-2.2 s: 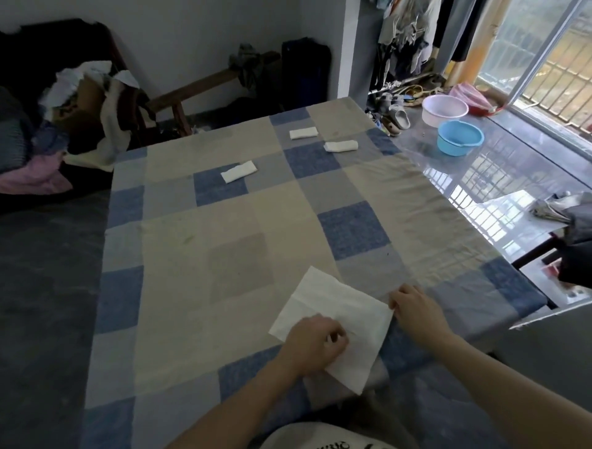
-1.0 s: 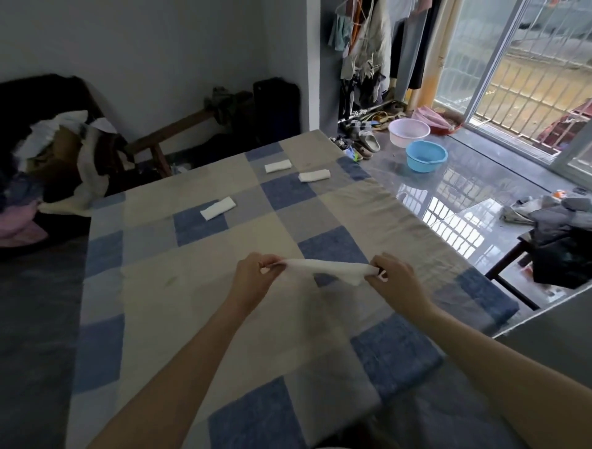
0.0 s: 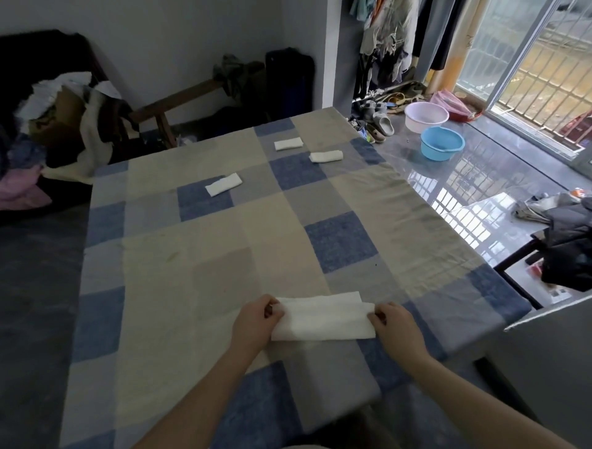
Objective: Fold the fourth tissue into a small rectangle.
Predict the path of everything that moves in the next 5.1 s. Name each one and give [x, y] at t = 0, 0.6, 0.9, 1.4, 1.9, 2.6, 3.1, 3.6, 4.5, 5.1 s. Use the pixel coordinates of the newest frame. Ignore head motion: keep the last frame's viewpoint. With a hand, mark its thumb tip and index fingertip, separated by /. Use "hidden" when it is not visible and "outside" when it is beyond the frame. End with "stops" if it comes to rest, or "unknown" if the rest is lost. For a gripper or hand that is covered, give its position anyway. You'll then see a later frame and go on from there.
white tissue: [322, 318] [320, 316] [320, 317] [323, 271] [326, 319] [325, 321] [324, 320] [327, 321] stops
left hand: [280, 313]/[278, 309] [279, 303]/[279, 294] [280, 307]/[279, 306] [278, 275]/[279, 275] [295, 337]/[305, 323] [324, 322]/[322, 300] [310, 323]/[308, 300] [314, 331]/[307, 300] [324, 331]/[311, 295] [324, 331]/[310, 294]
right hand: [372, 313]/[378, 326] [361, 302]/[368, 303] [355, 306]/[357, 301] [364, 281]/[365, 282] [391, 335]/[381, 315] [325, 324]/[336, 303] [331, 314]/[345, 294] [353, 316]/[362, 289] [362, 327]/[368, 306] [351, 311]/[360, 297]

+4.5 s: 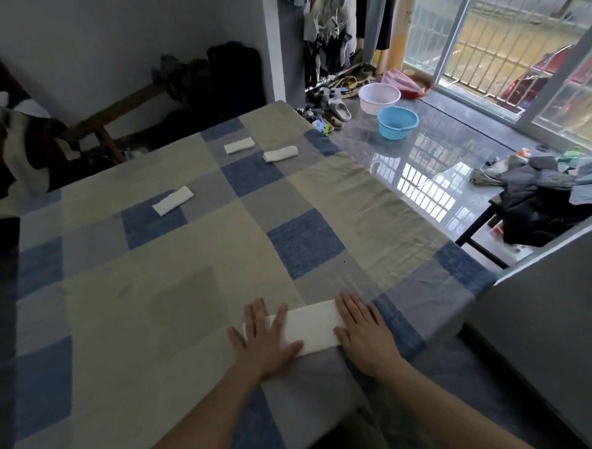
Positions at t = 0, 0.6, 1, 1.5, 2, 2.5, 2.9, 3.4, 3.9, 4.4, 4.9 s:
white tissue: [305, 329] [305, 330] [311, 322] [327, 245] [323, 272] [319, 273] [319, 273] [324, 267] [322, 272] [318, 279] [324, 278]
left hand: [300, 343]/[282, 305] [300, 343]/[281, 305] [299, 322]/[288, 289] [317, 242]/[320, 249] [299, 293]/[300, 290] [305, 282]/[301, 282] [302, 283]/[294, 276] [314, 276]/[315, 270] [326, 288]/[315, 264] [326, 292]/[301, 262] [308, 274]/[300, 258]
right hand: [339, 331]/[343, 306] [324, 316]/[333, 299] [325, 303]/[337, 301] [328, 201]/[330, 202] [341, 273]/[336, 270] [337, 291]/[333, 297] [339, 305]/[331, 299] [338, 298]/[323, 289] [336, 280]/[326, 281] [325, 274]/[317, 255] [318, 270]/[316, 254]

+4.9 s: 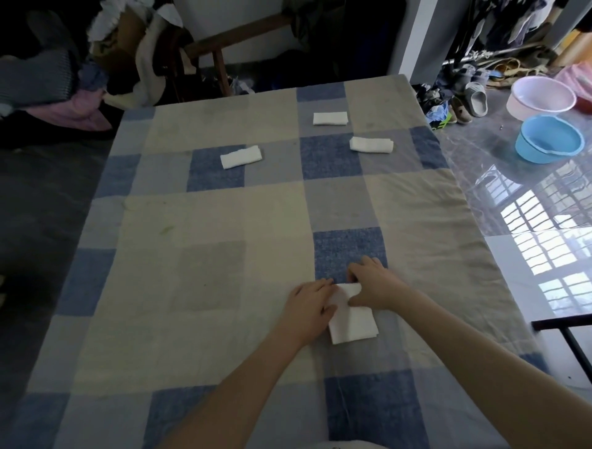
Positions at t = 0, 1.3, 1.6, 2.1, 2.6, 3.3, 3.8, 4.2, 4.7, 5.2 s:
white tissue: [351, 315] [351, 283] [350, 285] [348, 343] [350, 335] [349, 331] [349, 332] [354, 333] [367, 323] [354, 335]
left hand: [334, 303]/[335, 279] [344, 285]/[342, 264] [337, 284]/[339, 283] [319, 360]/[326, 357] [322, 347]/[319, 342] [329, 320]/[319, 327] [330, 327]/[324, 318] [338, 328]/[335, 325] [341, 306]/[340, 297] [342, 318]/[343, 335]
right hand: [348, 303]/[354, 283] [363, 294]/[367, 294] [366, 292]/[366, 292] [375, 379]/[366, 362] [367, 352]/[377, 359] [372, 330]/[378, 339] [366, 329]/[372, 317] [359, 337]/[358, 303] [369, 330]/[379, 329] [356, 347]/[364, 348]

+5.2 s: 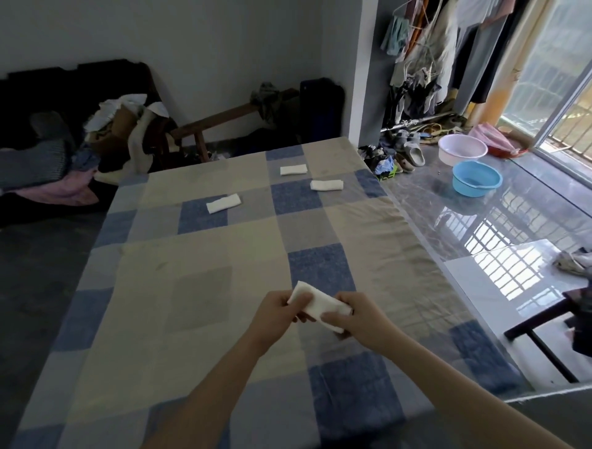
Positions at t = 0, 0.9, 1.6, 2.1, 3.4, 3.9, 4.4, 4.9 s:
white tissue: [320, 306] [150, 381] outside outside [88, 149] [143, 119] [180, 138] [201, 127]
left hand: [309, 292]/[312, 309] [153, 413]/[140, 420] outside outside [70, 144]/[81, 140] [141, 106]/[150, 105] [189, 116]/[197, 117] [227, 93]/[235, 96]
right hand: [323, 315]/[329, 316] [149, 358]/[154, 370] outside outside [92, 147]/[89, 150] [148, 117]/[145, 117] [186, 134]/[188, 135] [209, 124]/[206, 126]

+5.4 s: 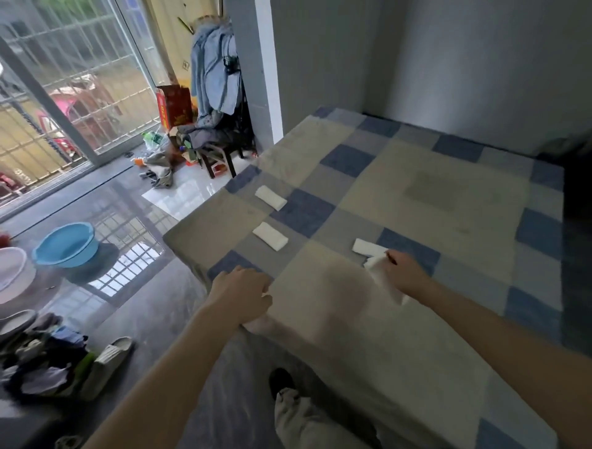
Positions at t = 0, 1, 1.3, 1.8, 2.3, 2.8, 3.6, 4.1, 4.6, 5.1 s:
white tissue: [385, 280] [369, 246] [327, 228] [264, 215] [269, 236] [264, 187] [254, 193] [261, 212] [260, 211] [278, 208]
folded white tissue: [270, 197] [270, 197] [270, 197] [270, 197] [270, 197] [263, 199] [251, 203] hidden hidden hidden
left hand: [267, 290]/[263, 293] [270, 221]/[268, 223] [281, 208]/[282, 202] [256, 207]/[257, 203] [264, 228]/[273, 223] [248, 186]/[252, 173] [246, 198]/[255, 173] [248, 209]/[261, 200] [250, 213]/[260, 196] [270, 204]/[269, 202]
right hand: [385, 260]/[385, 270] [364, 247]/[373, 247] [324, 230]/[333, 225] [264, 211]/[269, 214] [267, 238]/[280, 238] [264, 191]/[273, 188] [256, 202]/[263, 195] [258, 219]/[268, 211] [259, 218]/[264, 213] [279, 209]/[282, 211]

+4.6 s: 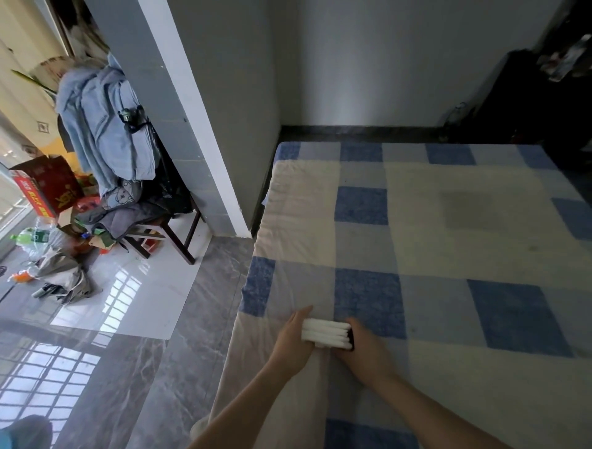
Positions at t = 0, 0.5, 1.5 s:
white tissue: [327, 332] [357, 323] [441, 294]
left hand: [311, 341]/[309, 308] [342, 320]/[329, 312] [422, 291]/[420, 281]
right hand: [333, 346]/[338, 337] [369, 328]/[368, 326] [458, 286]/[456, 274]

